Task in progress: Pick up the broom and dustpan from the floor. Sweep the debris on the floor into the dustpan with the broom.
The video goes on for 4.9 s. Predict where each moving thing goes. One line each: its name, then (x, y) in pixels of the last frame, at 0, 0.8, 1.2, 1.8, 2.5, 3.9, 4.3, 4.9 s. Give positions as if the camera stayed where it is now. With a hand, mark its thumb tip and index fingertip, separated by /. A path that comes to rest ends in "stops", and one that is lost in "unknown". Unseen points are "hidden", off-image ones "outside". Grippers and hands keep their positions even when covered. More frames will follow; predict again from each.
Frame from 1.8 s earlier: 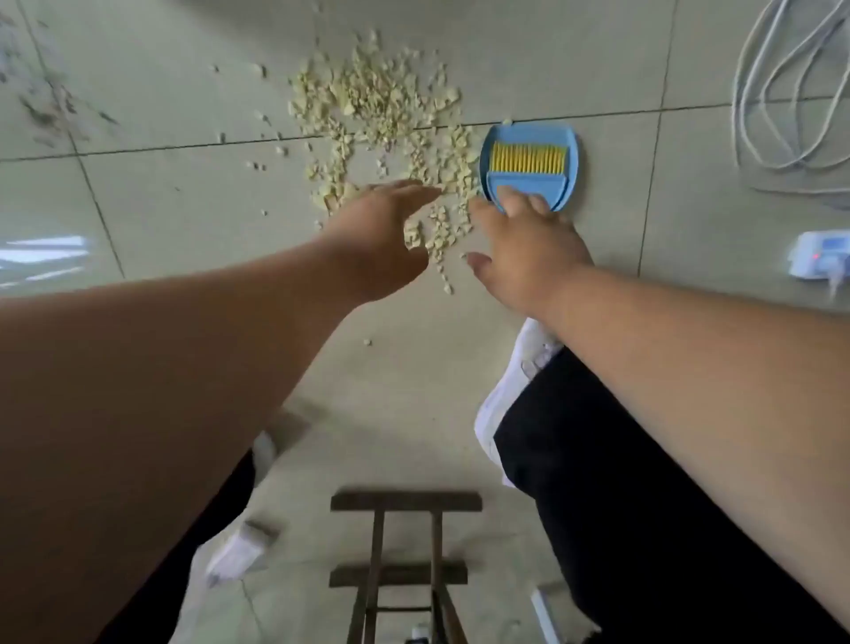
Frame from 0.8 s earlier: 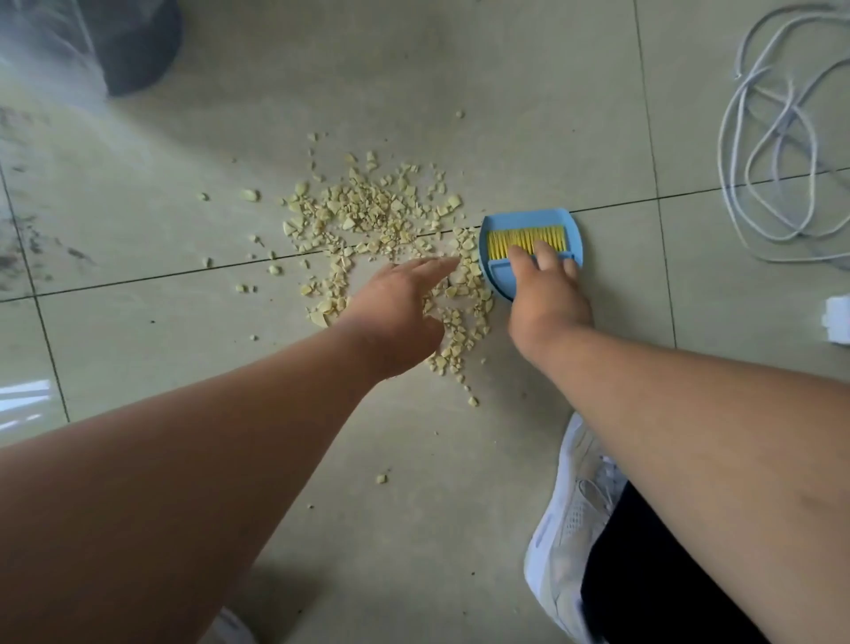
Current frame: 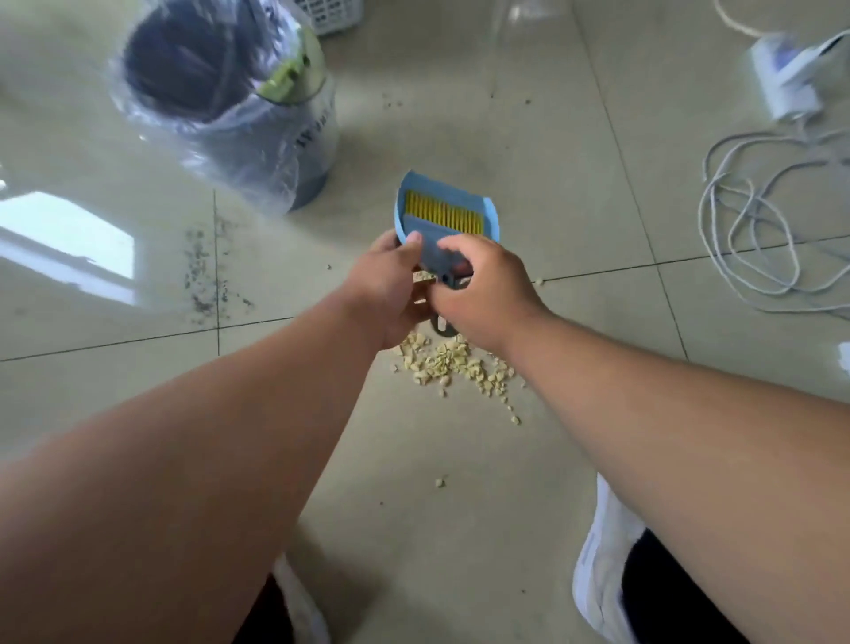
small blue dustpan: (444, 232) (431, 280) (401, 309) (368, 412) (331, 512) (418, 539) (428, 459) (404, 466)
blue hand broom with yellow bristles: (441, 231) (436, 283) (415, 292) (462, 392) (426, 517) (519, 522) (502, 409) (583, 429)
pile of pale yellow flaky debris: (449, 359) (449, 359) (449, 359) (449, 359) (449, 359) (449, 359) (446, 327) (439, 309)
left hand: (411, 239)/(434, 234) (404, 279)/(426, 276) (403, 352)/(395, 318) (337, 432)/(351, 419) (290, 496)/(296, 503) (368, 505)/(377, 512) (401, 469)/(401, 447) (366, 469)/(377, 477)
right hand: (430, 288)/(439, 245) (465, 331)/(453, 310) (450, 326)/(439, 310) (495, 365)/(487, 359) (451, 466)/(442, 461) (539, 474)/(523, 473) (539, 380)/(523, 380) (584, 404)/(586, 404)

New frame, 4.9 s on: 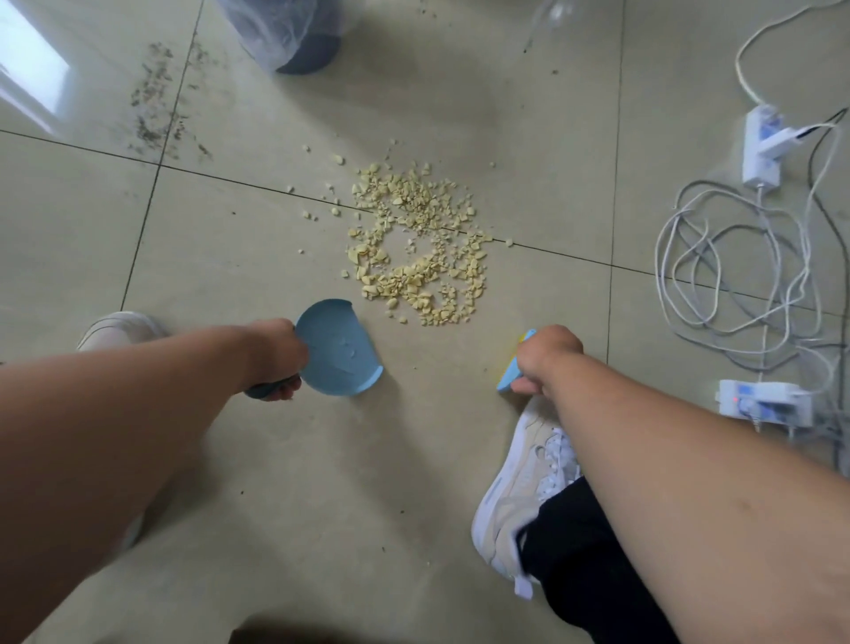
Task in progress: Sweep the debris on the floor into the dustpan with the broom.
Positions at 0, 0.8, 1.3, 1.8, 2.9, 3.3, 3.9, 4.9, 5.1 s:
small blue dustpan: (336, 348) (325, 334) (311, 334) (289, 342) (277, 318) (255, 301) (243, 291) (212, 273) (214, 262)
blue hand broom with yellow bristles: (515, 363) (518, 349) (479, 300) (414, 348) (406, 284) (325, 280) (385, 247) (321, 223) (268, 188)
left hand: (289, 357)/(297, 369) (276, 347)/(289, 353) (261, 342)/(270, 351) (245, 353)/(242, 346) (217, 326)/(224, 337) (201, 324)/(202, 324) (183, 302)/(184, 314) (160, 303)/(168, 302) (161, 291)/(169, 292)
right hand: (516, 356)/(519, 354) (536, 341)/(532, 342) (492, 300)/(491, 302) (444, 346)/(428, 346) (426, 276)/(425, 272) (345, 279)/(346, 270) (410, 245)/(411, 239) (352, 224)/(354, 232) (300, 194)/(301, 203)

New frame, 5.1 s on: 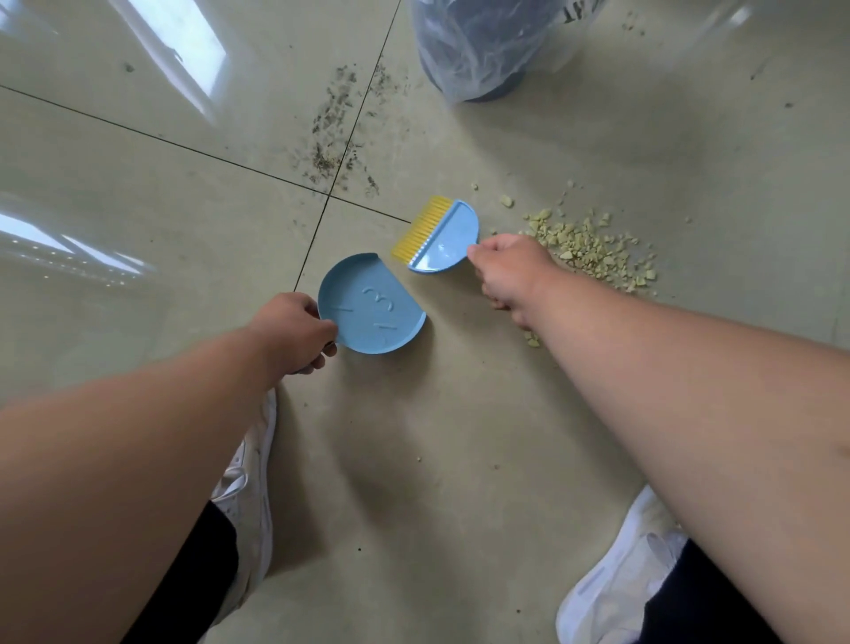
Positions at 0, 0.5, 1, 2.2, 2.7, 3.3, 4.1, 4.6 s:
small blue dustpan: (369, 305) (376, 296) (406, 260) (458, 256) (439, 301) (439, 312) (457, 312) (528, 241)
blue hand broom with yellow bristles: (440, 236) (538, 265) (462, 211) (585, 230) (567, 261) (581, 310) (613, 288) (774, 196)
pile of pale yellow flaky debris: (584, 259) (584, 259) (584, 259) (569, 301) (598, 303) (601, 319) (599, 328) (618, 314)
left hand: (318, 332)/(324, 332) (327, 321)/(334, 321) (364, 287)/(366, 285) (417, 291)/(429, 279) (390, 339)/(408, 326) (383, 341)/(404, 334) (398, 334)/(420, 332) (488, 266)/(491, 250)
right hand: (472, 247)/(471, 257) (571, 267)/(571, 273) (494, 216)/(495, 223) (592, 273)/(567, 273) (579, 294)/(561, 298) (618, 321)/(618, 328) (650, 304)/(648, 312) (797, 212)/(781, 214)

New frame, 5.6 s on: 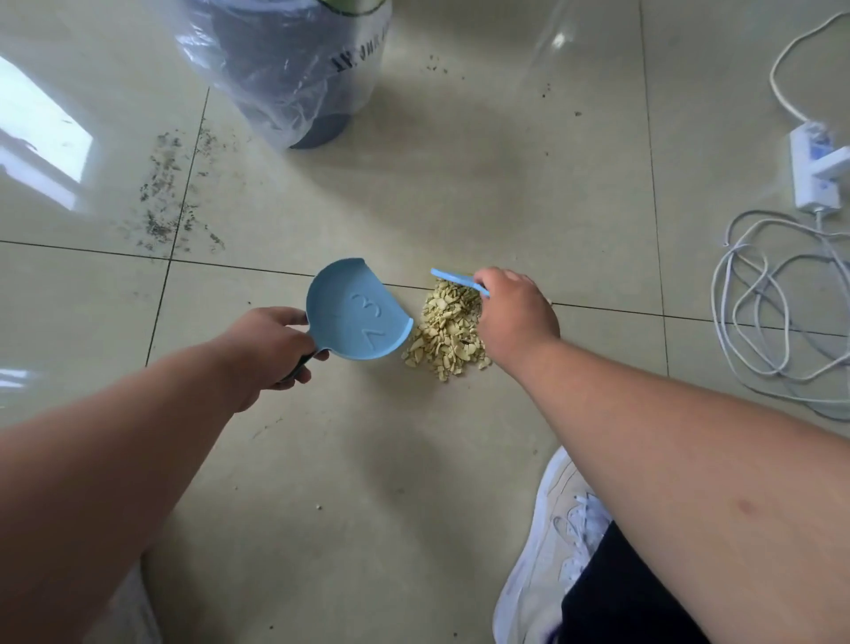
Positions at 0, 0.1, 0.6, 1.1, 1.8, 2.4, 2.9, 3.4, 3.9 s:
small blue dustpan: (356, 311) (351, 317) (336, 332) (359, 343) (358, 349) (342, 366) (327, 368) (336, 364) (339, 393)
blue hand broom with yellow bristles: (458, 280) (472, 265) (506, 254) (490, 275) (480, 299) (527, 317) (515, 292) (478, 294) (540, 336)
left hand: (318, 341)/(322, 323) (314, 350)/(317, 332) (288, 356)/(299, 344) (315, 372)/(326, 361) (308, 372)/(324, 372) (292, 393)/(309, 389) (274, 395)/(290, 392) (288, 390)/(300, 382) (286, 418)/(307, 413)
right hand: (496, 301)/(477, 284) (510, 291)/(493, 262) (521, 281)/(513, 265) (501, 296)/(499, 274) (486, 320)/(486, 302) (524, 335)/(530, 328) (520, 303)/(517, 303) (487, 304)/(485, 307) (536, 351)/(546, 353)

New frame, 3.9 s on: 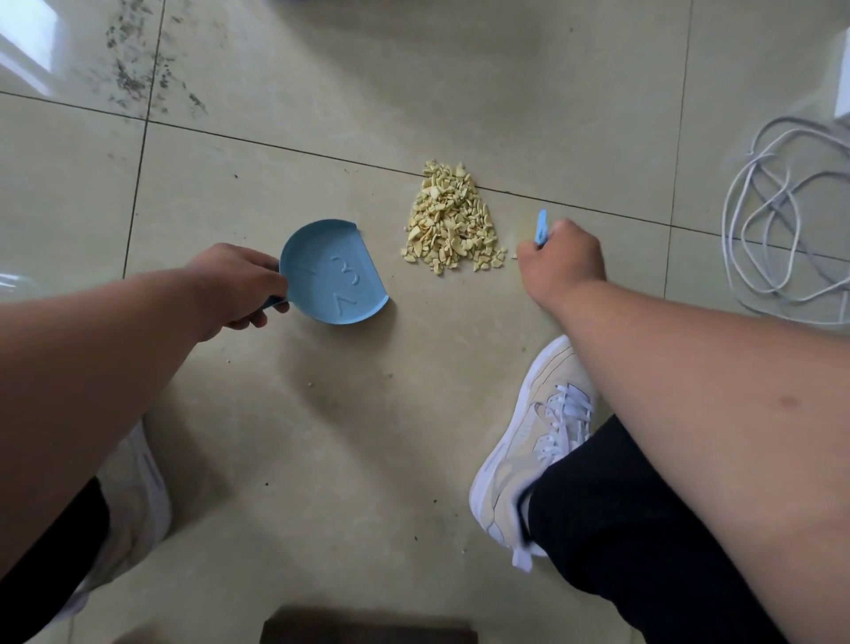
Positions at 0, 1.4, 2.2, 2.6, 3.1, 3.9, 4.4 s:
small blue dustpan: (331, 272) (311, 276) (329, 251) (351, 231) (381, 220) (367, 209) (359, 112)
blue hand broom with yellow bristles: (542, 227) (478, 257) (465, 167) (518, 161) (412, 192) (424, 177) (458, 45)
pile of pale yellow flaky debris: (450, 223) (444, 219) (445, 220) (445, 220) (408, 204) (389, 206) (392, 107)
left hand: (277, 292)/(298, 288) (253, 296)/(263, 303) (269, 261)/(286, 261) (292, 241)/(302, 252) (324, 234)/(332, 250) (315, 228)/(332, 225) (271, 135)/(284, 155)
right hand: (536, 242)/(546, 248) (489, 225)/(503, 248) (479, 146)/(483, 162) (527, 181)/(523, 181) (426, 217)/(423, 202) (442, 153)/(445, 169) outside/(492, 13)

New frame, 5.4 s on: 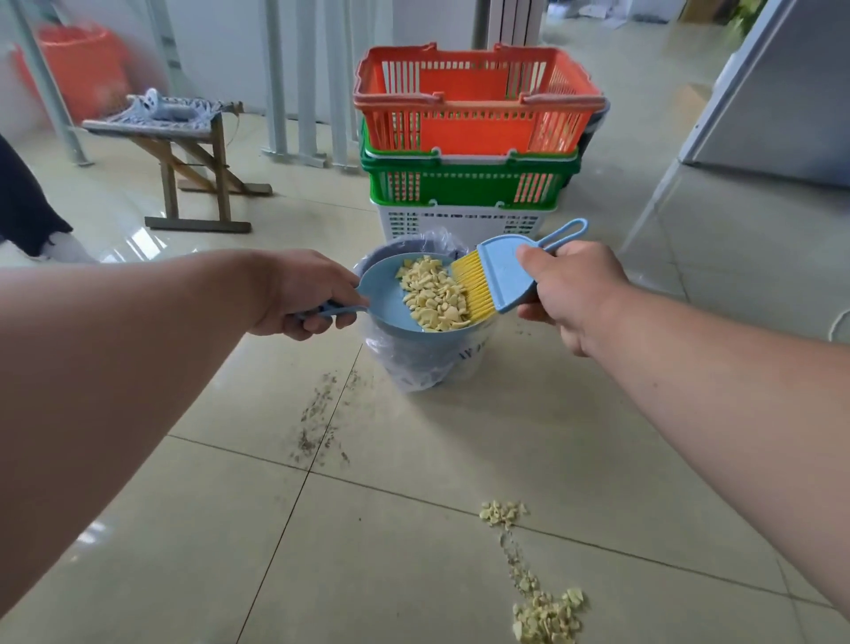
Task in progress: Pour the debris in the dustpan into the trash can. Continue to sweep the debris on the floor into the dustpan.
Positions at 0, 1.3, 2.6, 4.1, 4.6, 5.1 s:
small blue dustpan: (414, 292) (401, 272) (469, 566) outside (441, 620) outside
blue hand broom with yellow bristles: (499, 275) (444, 259) (563, 530) (533, 633) (623, 574) (569, 577)
pile of pale yellow flaky debris: (433, 295) (433, 294) outside outside outside outside
left hand: (359, 305)/(349, 321) (354, 267)/(347, 276) (405, 594)/(403, 623) outside (384, 640)/outside outside
right hand: (521, 246)/(522, 263) (465, 255)/(462, 260) (588, 543)/(587, 549) (547, 606)/(557, 611) (637, 575)/(646, 599) (572, 603)/(579, 620)

